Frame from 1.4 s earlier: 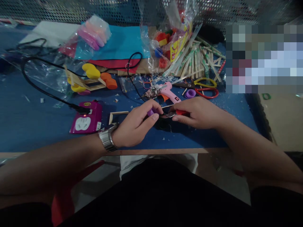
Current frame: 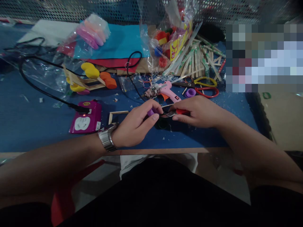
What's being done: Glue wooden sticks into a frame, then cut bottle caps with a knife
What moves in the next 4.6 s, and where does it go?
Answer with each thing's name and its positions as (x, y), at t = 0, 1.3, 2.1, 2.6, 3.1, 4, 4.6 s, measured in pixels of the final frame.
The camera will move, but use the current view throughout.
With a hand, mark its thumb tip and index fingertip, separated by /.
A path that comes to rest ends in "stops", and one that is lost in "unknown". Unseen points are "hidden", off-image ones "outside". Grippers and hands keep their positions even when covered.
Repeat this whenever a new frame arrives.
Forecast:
right hand: (171, 119)/(171, 115) (169, 115)/(171, 110) (169, 113)/(171, 109) (168, 115)/(171, 110) stops

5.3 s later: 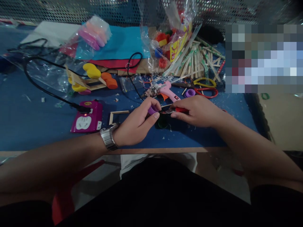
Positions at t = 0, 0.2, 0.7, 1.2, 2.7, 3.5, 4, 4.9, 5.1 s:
left hand: (159, 113)/(160, 111) (157, 112)/(159, 109) (157, 116)/(158, 110) (162, 116)/(157, 111) (160, 113)/(155, 111) (159, 113)/(154, 112) (160, 114)/(154, 112) (161, 112)/(153, 112) (157, 109)/(156, 112)

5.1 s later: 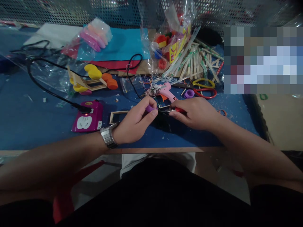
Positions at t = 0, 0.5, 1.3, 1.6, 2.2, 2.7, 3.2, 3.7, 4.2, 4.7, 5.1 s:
purple bottle cap: (150, 109) (149, 109) (151, 112) (154, 114) (150, 114) (149, 112) (148, 110) (150, 114) (149, 113) (145, 114) (143, 113)
red utility knife: (178, 110) (179, 110) (178, 111) (177, 113) (176, 116) (178, 112) (178, 110) (174, 114) stops
left hand: (157, 109)/(155, 112) (156, 110)/(154, 113) (158, 118)/(160, 111) (161, 122)/(161, 114) (159, 120)/(157, 115) (159, 117)/(157, 112) (157, 112)/(156, 109) (163, 118)/(159, 114) stops
right hand: (167, 114)/(172, 110) (168, 113)/(171, 109) (167, 117)/(168, 110) (166, 118)/(168, 112) (167, 125)/(165, 114) (170, 118)/(168, 109) (174, 115)/(165, 106) (171, 116)/(163, 109) stops

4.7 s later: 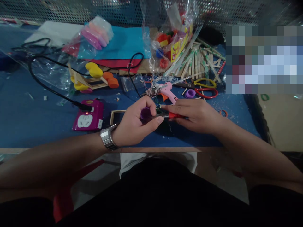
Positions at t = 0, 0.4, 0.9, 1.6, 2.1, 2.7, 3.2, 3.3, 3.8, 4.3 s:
left hand: (163, 118)/(153, 116) (163, 116)/(152, 114) (160, 116)/(158, 116) (161, 120)/(153, 119) (161, 117)/(153, 117) (161, 115)/(158, 113) (163, 117)/(158, 111) (162, 117)/(157, 112) (162, 114)/(157, 115) (156, 103)/(157, 111)
right hand: (172, 117)/(161, 109) (173, 116)/(163, 107) (170, 118)/(159, 110) (171, 119)/(160, 111) (172, 117)/(162, 109) (171, 117)/(166, 108) (168, 119)/(170, 108) (168, 119)/(170, 109) (167, 119)/(170, 111) (168, 118)/(169, 106)

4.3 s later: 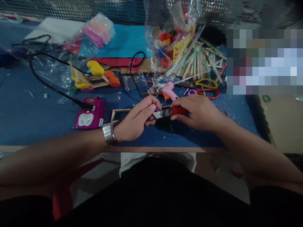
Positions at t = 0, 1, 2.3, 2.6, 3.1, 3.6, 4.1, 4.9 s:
purple bottle cap: (152, 114) hidden (153, 108) (154, 108) (154, 110) (155, 112) (155, 113) (158, 111)
red utility knife: (178, 110) (178, 112) (183, 105) (183, 105) (181, 107) (179, 109) (180, 108) (179, 111)
left hand: (158, 103)/(158, 111) (161, 104)/(160, 112) (160, 121)/(159, 107) (162, 114)/(160, 106) (166, 111)/(160, 109) (161, 102)/(160, 113) (159, 100)/(159, 112) (162, 101)/(160, 114)
right hand: (170, 118)/(170, 106) (169, 119)/(168, 110) (174, 111)/(172, 104) (174, 110)/(172, 104) (172, 114)/(171, 105) (170, 117)/(171, 107) (172, 115)/(173, 107) (170, 118)/(170, 109)

